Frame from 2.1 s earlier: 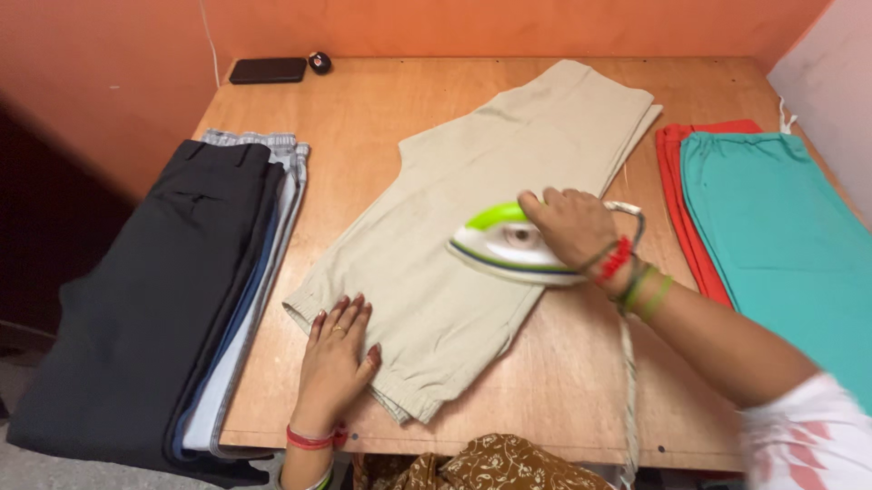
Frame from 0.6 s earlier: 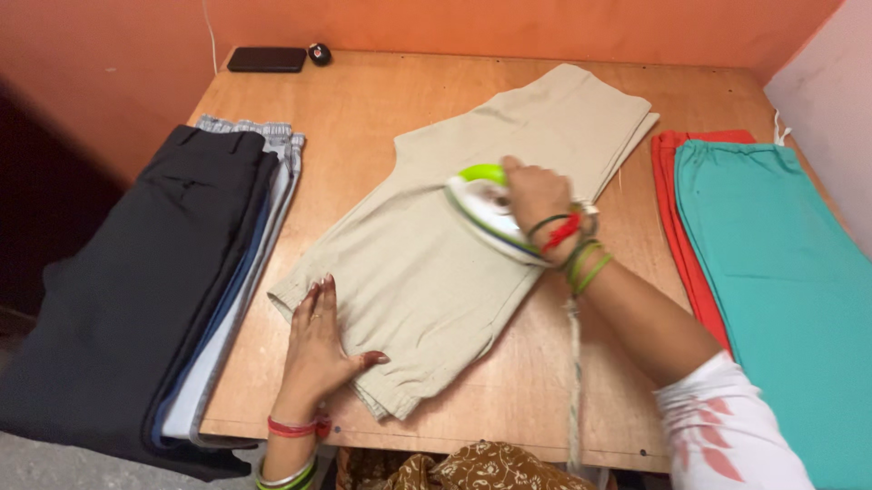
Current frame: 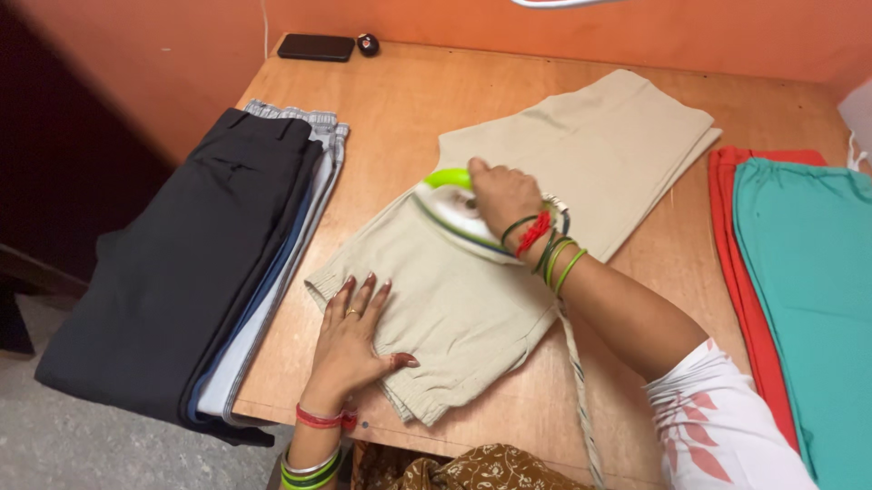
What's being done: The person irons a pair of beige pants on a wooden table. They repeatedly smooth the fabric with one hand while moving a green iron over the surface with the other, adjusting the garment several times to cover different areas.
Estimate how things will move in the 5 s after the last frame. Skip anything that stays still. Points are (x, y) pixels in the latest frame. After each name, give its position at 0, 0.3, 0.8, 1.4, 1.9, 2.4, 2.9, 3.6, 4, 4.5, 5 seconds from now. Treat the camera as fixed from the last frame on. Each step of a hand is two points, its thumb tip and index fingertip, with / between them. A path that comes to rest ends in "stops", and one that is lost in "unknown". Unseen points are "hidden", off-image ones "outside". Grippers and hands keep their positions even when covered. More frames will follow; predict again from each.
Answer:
green and white iron: (477, 215) (548, 195) (574, 279) (510, 181) (565, 195) (579, 177) (590, 196) (617, 167) (638, 146) (646, 148) (637, 127)
beige pants: (477, 264) (490, 238) (465, 268) (479, 242) stops
left hand: (419, 367)/(386, 285) (419, 368)/(390, 295) (350, 417)/(331, 328) (462, 235)/(429, 198) (463, 227)/(433, 188) (465, 226)/(437, 189) (452, 223)/(424, 187) (452, 221)/(426, 186) stops
right hand: (480, 183)/(484, 177) (561, 157)/(563, 158) (589, 251)/(586, 242) (521, 147)/(520, 145) (575, 161)/(579, 158) (597, 144)/(600, 142) (605, 164)/(611, 159) (640, 131)/(640, 132) (664, 108)/(663, 113) (670, 113)/(671, 115) (660, 91)/(659, 94)

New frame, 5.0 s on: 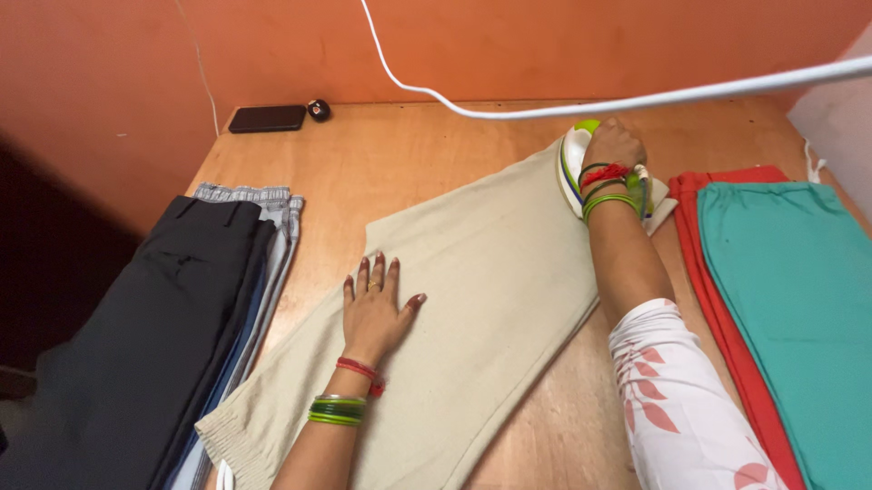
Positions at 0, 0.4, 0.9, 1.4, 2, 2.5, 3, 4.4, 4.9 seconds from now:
green and white iron: (593, 171) (623, 213) (637, 209) (632, 178) (636, 231) (601, 264) (463, 421) (515, 319) (424, 391)
left hand: (422, 295)/(392, 259) (420, 297)/(392, 260) (420, 298)/(392, 261) (417, 295)/(391, 258) (423, 309)/(401, 270) outside/(339, 429) outside/(315, 457) outside/(319, 479) outside/(290, 462)
right hand: (610, 136)/(609, 138) (643, 172)/(646, 176) (659, 168)/(663, 173) (650, 143)/(659, 141) (655, 191)/(661, 189) (607, 246)/(606, 226) (461, 413)/(453, 389) (517, 291)/(518, 283) (422, 363)/(421, 354)

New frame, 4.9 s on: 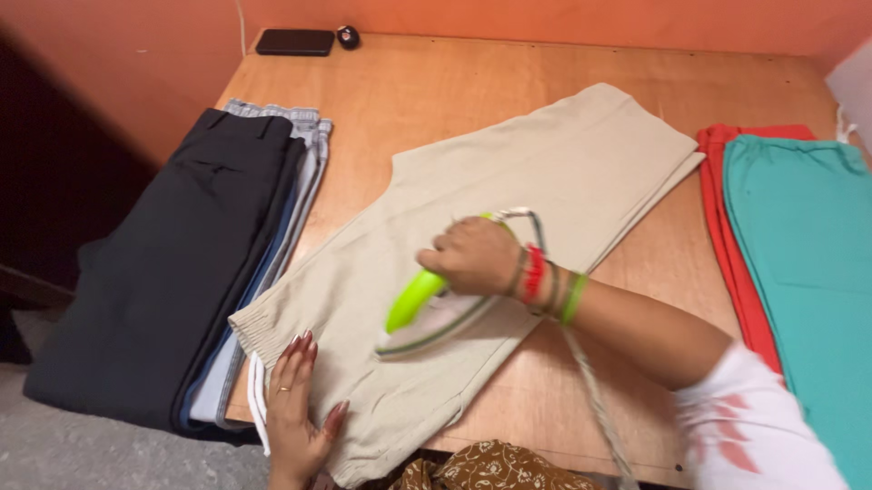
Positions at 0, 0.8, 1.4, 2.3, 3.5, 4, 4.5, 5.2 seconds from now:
green and white iron: (440, 297) (481, 287) (489, 281) (436, 303) (504, 183) (543, 203) (548, 118) (510, 154)
left hand: (347, 400)/(314, 346) (343, 400)/(317, 348) (341, 400)/(326, 357) (307, 366)/(297, 345) (302, 341)/(288, 324) (452, 240)/(424, 198) (448, 237)/(423, 195) (430, 228)/(399, 190)
right hand: (440, 271)/(439, 262) (484, 274)/(483, 256) (489, 265)/(490, 245) (445, 287)/(439, 266) (508, 167)/(510, 154) (556, 177)/(561, 170) (543, 106)/(560, 88) (501, 133)/(514, 113)

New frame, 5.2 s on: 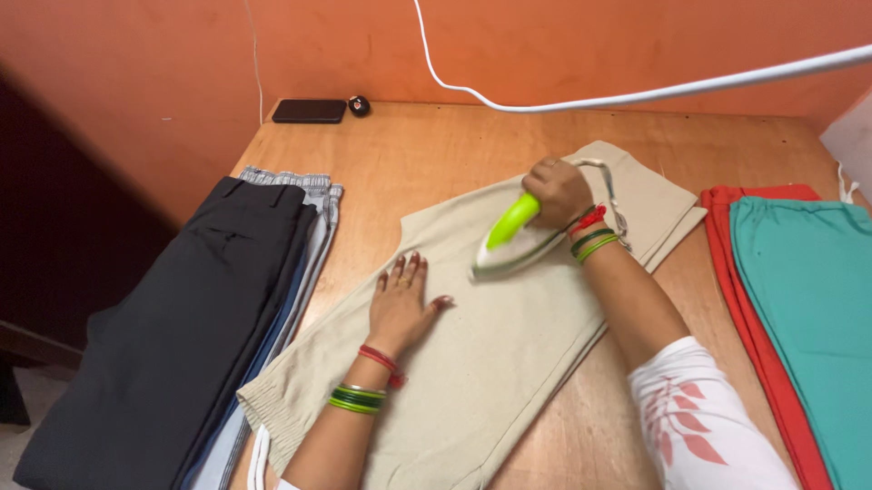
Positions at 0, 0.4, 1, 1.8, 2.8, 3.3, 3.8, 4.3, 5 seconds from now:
green and white iron: (529, 226) (489, 204) (618, 274) (610, 205) (601, 200) (586, 203) (550, 186) (532, 262) (493, 225)
left hand: (451, 297)/(420, 259) (439, 292)/(406, 252) (432, 294)/(407, 258) (429, 293)/(404, 257) (434, 287)/(409, 251) (436, 288)/(411, 253) (437, 289)/(412, 253) (445, 287)/(415, 256) (452, 295)/(418, 253)
right hand: (520, 206)/(532, 189) (488, 182)/(499, 170) (616, 237)/(628, 235) (609, 189)/(626, 169) (609, 187)/(624, 168) (579, 201)/(597, 175) (547, 168)/(563, 159) (535, 249)/(541, 229) (490, 206)/(504, 197)

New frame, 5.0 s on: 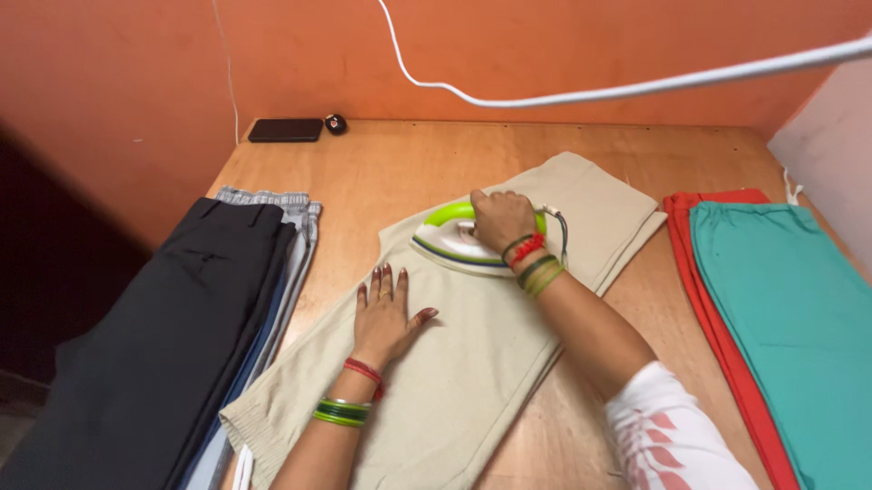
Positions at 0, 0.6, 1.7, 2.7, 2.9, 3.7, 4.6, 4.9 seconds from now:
green and white iron: (473, 238) (597, 262) (603, 311) (656, 485) stops
beige pants: (461, 310) (461, 310) (465, 335) (456, 377) (458, 365) (474, 279) (472, 320) (446, 304)
left hand: (435, 309)/(399, 269) (428, 309)/(405, 273) (433, 318)/(417, 281) (399, 442)/(394, 384) outside/(404, 462) (354, 406)/(376, 353) (334, 382)/(362, 325) (257, 368)/(275, 357)
right hand: (468, 219)/(482, 210) (618, 228)/(623, 228) (617, 272)/(621, 274) (684, 441)/(646, 382) (661, 371)/(625, 314) (656, 229)/(656, 218) (533, 300)/(511, 270) (602, 304)/(592, 269)

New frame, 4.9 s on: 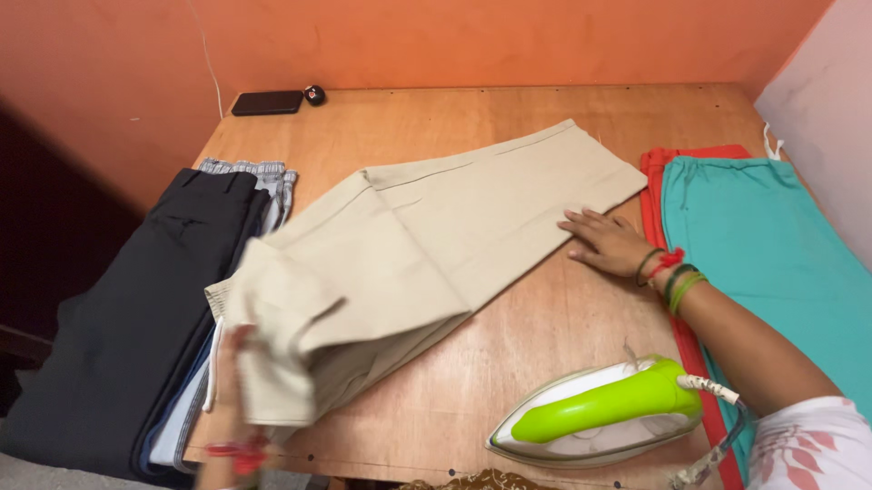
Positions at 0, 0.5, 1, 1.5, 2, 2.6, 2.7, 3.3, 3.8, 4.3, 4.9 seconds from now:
green and white iron: (599, 411) (598, 431) (541, 328) (458, 286) (454, 182) (453, 173) (461, 167) (529, 200) (568, 248) (623, 165) (611, 136)
beige pants: (416, 256) (404, 269) (388, 279) (384, 267) (413, 261) stops
left hand: (236, 317)/(255, 310) (339, 346)/(334, 298) (303, 346)/(322, 324) (344, 298)/(353, 283) (426, 269)/(401, 231) (417, 261)/(397, 228) (415, 260)/(396, 227) (412, 261)/(394, 229) (408, 261)/(392, 226) stops
right hand: (570, 255)/(561, 222) (640, 465)/(580, 405) (528, 314)/(516, 259) (436, 268)/(423, 226) (440, 170)/(441, 148) (454, 140)/(455, 133) (456, 134)/(459, 129) (526, 166)/(531, 163) (570, 217)/(572, 211) (629, 133)/(636, 131) (616, 102)/(619, 96)

